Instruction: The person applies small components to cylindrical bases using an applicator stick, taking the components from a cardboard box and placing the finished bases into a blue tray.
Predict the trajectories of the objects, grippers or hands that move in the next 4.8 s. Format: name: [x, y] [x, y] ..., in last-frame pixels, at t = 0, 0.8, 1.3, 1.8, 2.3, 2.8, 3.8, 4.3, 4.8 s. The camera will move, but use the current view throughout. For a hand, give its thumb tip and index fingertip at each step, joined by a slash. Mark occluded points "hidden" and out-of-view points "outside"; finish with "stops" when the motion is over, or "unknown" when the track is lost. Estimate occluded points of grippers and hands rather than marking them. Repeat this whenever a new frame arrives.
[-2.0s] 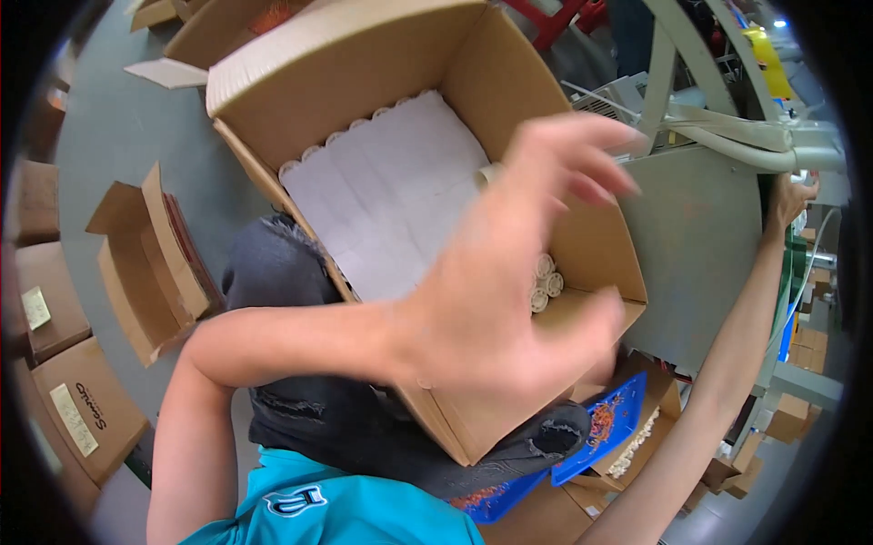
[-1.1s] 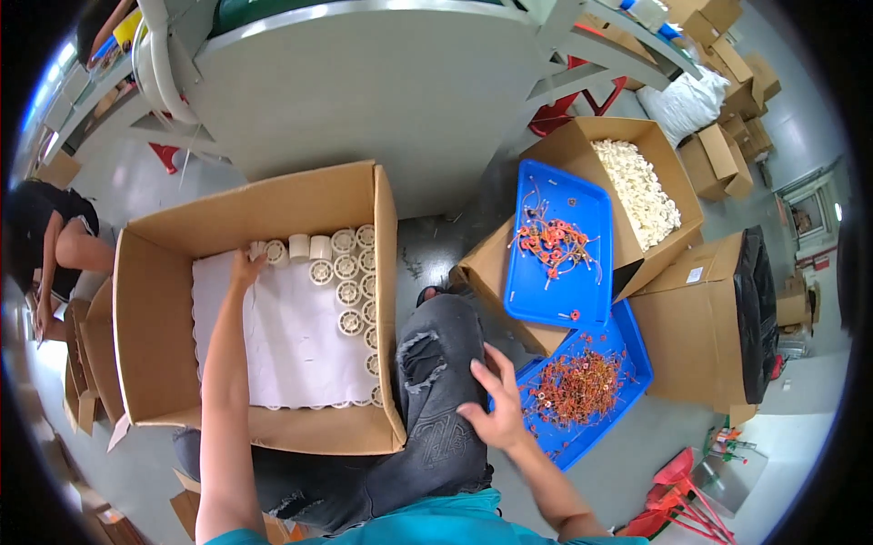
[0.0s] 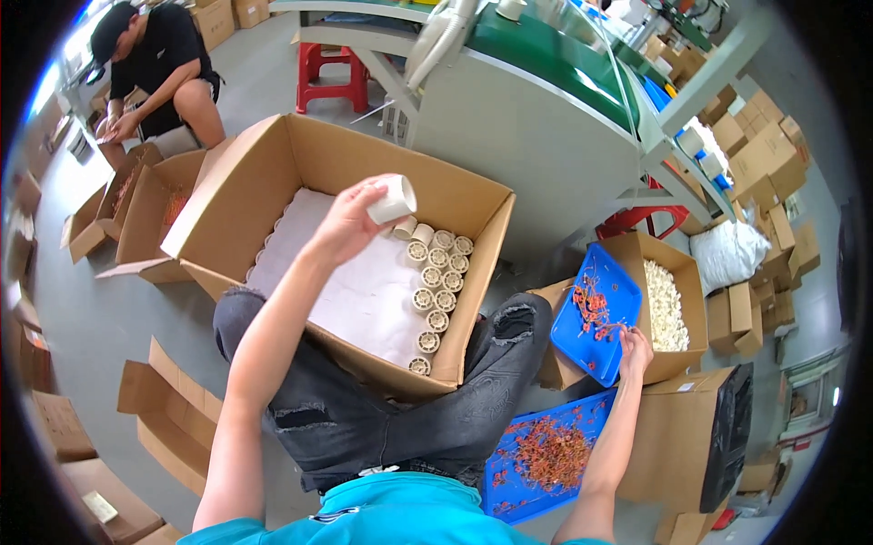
white plastic cylindrical base: [391, 199] [416, 209] [351, 192] [367, 207] [356, 194] [358, 197] [386, 223] [384, 224] [382, 233]
small component with orange wire: [614, 327] [608, 243] [407, 179] [426, 191] [411, 192] [392, 203] hidden hidden hidden
left hand: [382, 187]/[398, 178] [433, 221]/[427, 204] [379, 209]/[373, 194] [389, 233]/[379, 205] [376, 208]/[364, 177] [383, 205]/[363, 173] [400, 239]/[399, 203] [397, 240]/[396, 205] [388, 252]/[393, 218]
right hand: [631, 331]/[632, 327] [629, 257]/[630, 244] [420, 185]/[414, 172] [434, 191]/[431, 180] [432, 194]/[433, 182] [410, 207]/[412, 193] [386, 232]/[381, 219] [385, 229]/[382, 216] [386, 234]/[379, 229]

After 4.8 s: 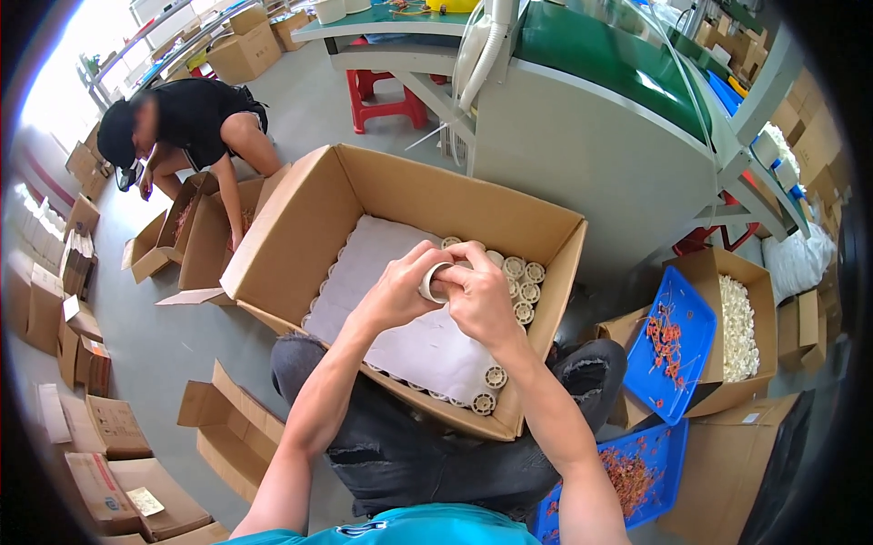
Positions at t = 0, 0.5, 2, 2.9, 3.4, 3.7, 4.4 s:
white plastic cylindrical base: [436, 283] [442, 255] hidden [556, 9] stops
white plastic cylindrical base: hidden hidden [432, 250] [462, 253] [469, 287] [475, 288] [451, 275]
small component with orange wire: hidden hidden hidden [670, 370] [684, 362] [710, 339] [462, 247]
left hand: [446, 296]/[450, 261] [458, 279]/[450, 228] [431, 270]/[430, 234] [477, 278]/[480, 247] [478, 303]/[482, 291] [492, 311]/[487, 293] [454, 300]/[445, 267]
right hand: [443, 280]/[435, 275] [445, 280]/[443, 254] [676, 350]/[694, 333] [676, 378]/[676, 374] [695, 363]/[701, 351] [707, 344]/[712, 335] [481, 242]/[475, 234]

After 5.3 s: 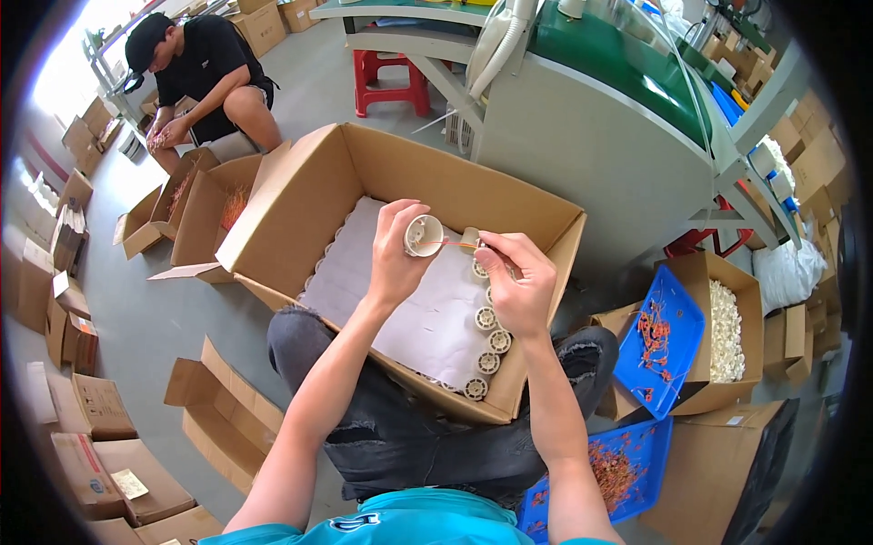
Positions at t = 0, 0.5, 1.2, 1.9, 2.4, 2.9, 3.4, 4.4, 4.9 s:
white plastic cylindrical base: [423, 236] [440, 252] [451, 273] [451, 280] [445, 286] [487, 238] [563, 7] stops
white plastic cylindrical base: hidden hidden hidden hidden hidden hidden [492, 278] [465, 271] [474, 266]
left hand: [443, 240]/[426, 208] [452, 263]/[442, 226] [466, 290]/[464, 254] [470, 295]/[466, 263] [472, 295]/[464, 268] [495, 284]/[495, 212] [483, 283]/[497, 268] [472, 269]/[478, 262] [482, 262]/[482, 260]
right hand: [479, 253]/[482, 236] [466, 254]/[470, 240] [454, 277]/[450, 265] [458, 281]/[451, 268] [458, 283]/[452, 268] [525, 247]/[533, 225] [584, 7]/[608, 5] [667, 378]/[669, 369] [666, 377]/[668, 373]

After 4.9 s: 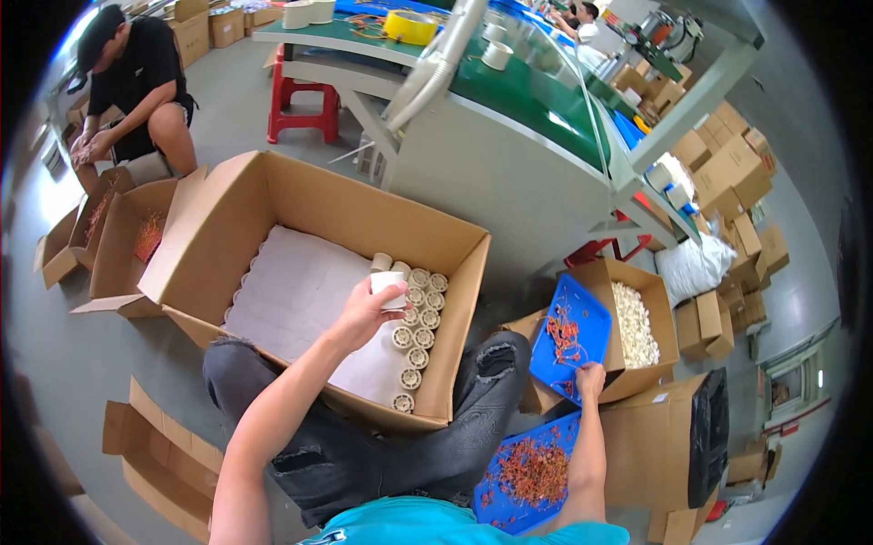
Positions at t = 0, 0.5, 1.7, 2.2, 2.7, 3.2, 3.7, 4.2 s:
white plastic cylindrical base: [389, 289] [391, 285] [360, 270] [340, 248] [327, 244] [338, 253] [377, 281] [381, 291]
small component with orange wire: [576, 364] [597, 349] [401, 255] [404, 234] [375, 272] [367, 272] hidden hidden
left hand: [400, 284]/[399, 282] [412, 289]/[406, 279] [369, 284]/[365, 256] [352, 261]/[334, 224] [335, 249]/[327, 219] [345, 257]/[341, 229] [381, 285]/[380, 261] [385, 299]/[387, 270]
right hand: [582, 371]/[583, 368] [601, 345]/[605, 340] [417, 255]/[410, 247] [425, 256]/[423, 244] [393, 284]/[396, 270] [384, 287]/[385, 273] [383, 285]/[383, 271] [381, 293]/[379, 281]

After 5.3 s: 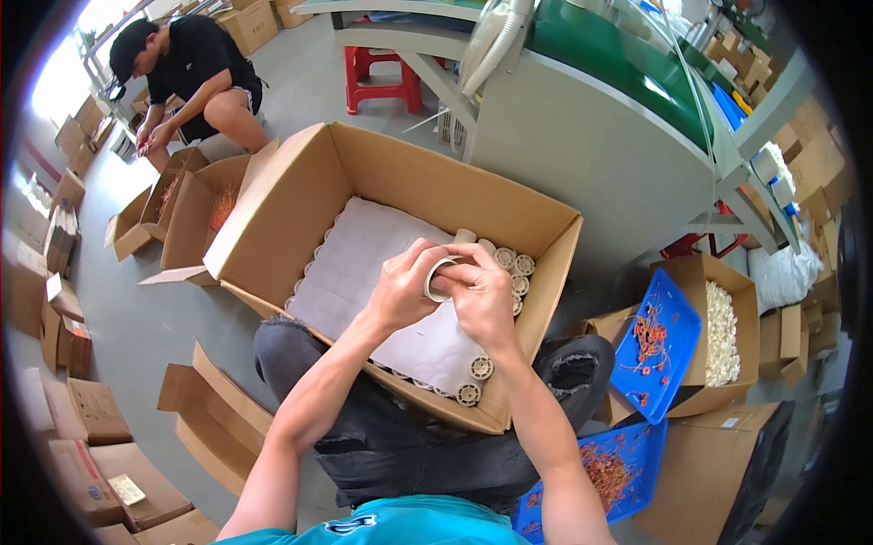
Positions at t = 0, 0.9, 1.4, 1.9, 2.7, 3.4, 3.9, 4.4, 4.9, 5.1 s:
white plastic cylindrical base: [441, 279] [436, 280] [600, 215] [596, 186] outside outside outside stops
white plastic cylindrical base: [464, 237] [464, 237] [464, 237] [454, 242] [450, 198] [451, 219] [436, 234] [437, 230] [432, 229] [420, 210]
small component with orange wire: hidden hidden hidden hidden hidden [657, 364] [658, 362] [500, 235] [466, 218] [482, 193]
left hand: [448, 282]/[448, 256] [437, 284]/[440, 260] [469, 254]/[472, 208] [461, 249]/[443, 231] [449, 191]/[452, 198] [449, 210]/[461, 221] [456, 239]/[455, 237] [461, 252]/[464, 227] [453, 256]/[446, 227] [435, 223]/[424, 193]
right hand: [440, 280]/[434, 269] [430, 283]/[423, 276] [556, 222]/[568, 213] [583, 222]/[596, 217] outside [667, 355]/[671, 353] [660, 368]/[664, 366] [519, 245]/[516, 234] [479, 223]/[481, 206] [503, 207]/[506, 190]

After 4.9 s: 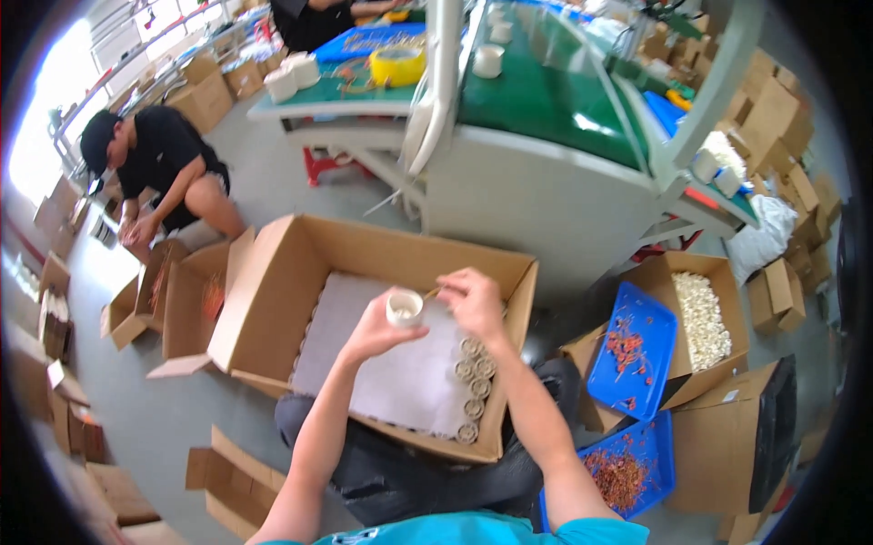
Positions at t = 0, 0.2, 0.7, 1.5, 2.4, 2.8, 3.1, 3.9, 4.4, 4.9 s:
white plastic cylindrical base: [404, 309] [391, 293] [384, 298] [418, 317] [414, 320] [414, 323] [417, 316] [497, 70] hidden hidden
white plastic cylindrical base: [460, 306] [460, 306] [460, 306] [460, 306] [460, 306] [460, 306] [459, 306] [458, 307] [431, 319] [428, 333]
small component with orange wire: [432, 292] [440, 272] [417, 302] hidden hidden hidden [413, 315] hidden hidden hidden
left hand: [425, 327]/[416, 303] [407, 300]/[393, 277] [403, 299]/[382, 276] [418, 321]/[418, 296] [419, 325]/[418, 299] [421, 327]/[420, 304] [428, 323]/[421, 292] [454, 332]/[446, 298] [436, 333]/[421, 301] [429, 337]/[413, 324]
right hand: [444, 294]/[443, 278] [460, 280]/[460, 265] [432, 310]/[432, 295] [418, 319]/[413, 309] [410, 323]/[407, 313] [413, 323]/[406, 316] [422, 317]/[416, 308] [484, 72]/[505, 52] [522, 170]/[548, 145] [629, 399]/[637, 396]

